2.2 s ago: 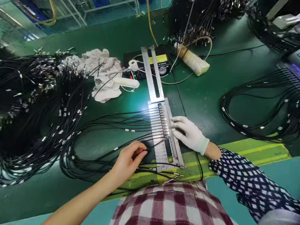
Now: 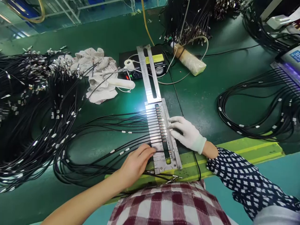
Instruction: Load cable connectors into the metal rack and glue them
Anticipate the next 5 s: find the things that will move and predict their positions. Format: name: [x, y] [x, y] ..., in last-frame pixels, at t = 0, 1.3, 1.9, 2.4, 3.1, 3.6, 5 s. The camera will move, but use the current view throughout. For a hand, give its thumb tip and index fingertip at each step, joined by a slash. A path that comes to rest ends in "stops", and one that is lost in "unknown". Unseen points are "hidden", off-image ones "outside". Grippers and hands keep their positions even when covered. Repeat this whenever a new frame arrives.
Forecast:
black cable with metal connector: [146, 153] [146, 148] [148, 148] [145, 147] [150, 149] [152, 148] [141, 160]
left hand: [149, 155]/[156, 152] [143, 153]/[153, 146] [155, 147]/[163, 143] [145, 151]/[152, 146] [155, 153]/[162, 146] [156, 152]/[170, 144] [123, 168]/[126, 165]
right hand: [172, 130]/[168, 129] [172, 129]/[167, 126] [172, 130]/[168, 126] [171, 130]/[169, 127] [172, 140]/[170, 145] [173, 138]/[170, 145] unknown

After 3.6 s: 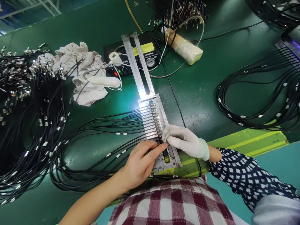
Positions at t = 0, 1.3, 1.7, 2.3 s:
black cable with metal connector: [146, 150] [137, 163] [139, 168] [133, 179]
left hand: [153, 154]/[165, 145] [119, 172]/[123, 168] [94, 174]/[96, 165] [65, 159]/[66, 160]

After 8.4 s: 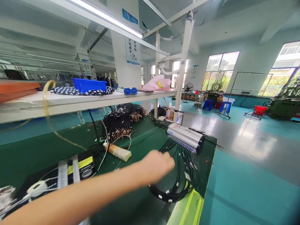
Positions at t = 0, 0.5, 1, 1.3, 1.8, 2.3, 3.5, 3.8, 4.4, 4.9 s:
left hand: [162, 167]/[166, 166] [140, 200]/[150, 192] outside outside outside outside outside outside outside unknown

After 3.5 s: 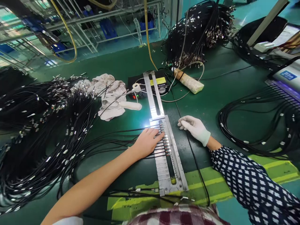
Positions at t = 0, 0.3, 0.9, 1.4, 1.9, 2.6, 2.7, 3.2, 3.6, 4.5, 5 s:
black cable with metal connector: [146, 158] [146, 159] [145, 161] [140, 166] [149, 168] [151, 160] [152, 160] [152, 160] [150, 161] [144, 152] [144, 152]
left hand: [156, 137]/[163, 133] [155, 159]/[158, 156] [146, 163]/[147, 165] [135, 171]/[137, 168] [151, 168]/[155, 166] [153, 161]/[160, 159] [153, 161]/[161, 159] [155, 164]/[161, 160] [151, 168]/[161, 159] [165, 198]/[163, 185] [157, 196]/[157, 197]
right hand: [181, 120]/[179, 122] [180, 122]/[179, 121] [181, 133]/[179, 132] [179, 133]/[177, 133] [179, 134]/[177, 134] [180, 134]/[176, 134] [179, 134]/[176, 134] [179, 134]/[176, 134] [179, 134]/[176, 134] [174, 158]/[172, 147] [178, 144]/[176, 137]

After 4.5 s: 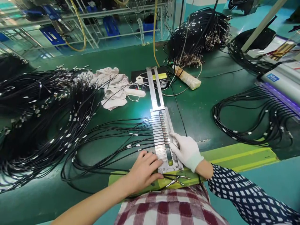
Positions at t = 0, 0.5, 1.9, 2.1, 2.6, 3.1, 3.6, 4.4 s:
black cable with metal connector: [159, 174] [158, 174] [147, 148] [154, 148] [152, 136] [152, 135] [150, 137] [150, 137]
black cable with metal connector: [156, 172] [156, 172] [156, 172] [156, 172] [156, 172] [156, 172] [156, 172] [153, 159]
left hand: [162, 176]/[161, 166] [156, 174]/[155, 176] [138, 155]/[139, 151] [155, 149]/[157, 150] [152, 138]/[154, 137] [151, 140]/[156, 138] [154, 155]/[158, 150] [151, 141]/[154, 140]
right hand: [172, 144]/[170, 135] [176, 131]/[174, 126] [170, 138]/[168, 139] [173, 141]/[170, 137] [177, 131]/[174, 126] [177, 130]/[174, 127] [177, 129]/[173, 127] [175, 134]/[171, 130]

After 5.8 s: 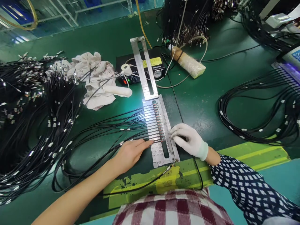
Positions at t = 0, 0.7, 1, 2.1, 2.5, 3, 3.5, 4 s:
black cable with metal connector: [144, 144] [146, 145] [145, 143] [145, 146] [144, 147] [149, 149] [144, 154] [144, 154]
black cable with metal connector: [148, 184] [148, 184] [148, 184] [148, 184] [148, 184] [148, 184] [157, 170] [146, 170]
left hand: [144, 146]/[152, 142] [146, 143]/[154, 143] [148, 145]/[152, 143] [145, 148]/[153, 145] [147, 152]/[154, 144] [160, 146]/[163, 142] [170, 172]/[169, 173] [138, 183]/[140, 176]
right hand: [174, 137]/[172, 140] [173, 136]/[172, 140] [173, 136]/[172, 140] [174, 135]/[173, 141] [173, 135]/[173, 140] [173, 137]/[172, 140] [169, 178]/[175, 164] [164, 161]/[172, 160]

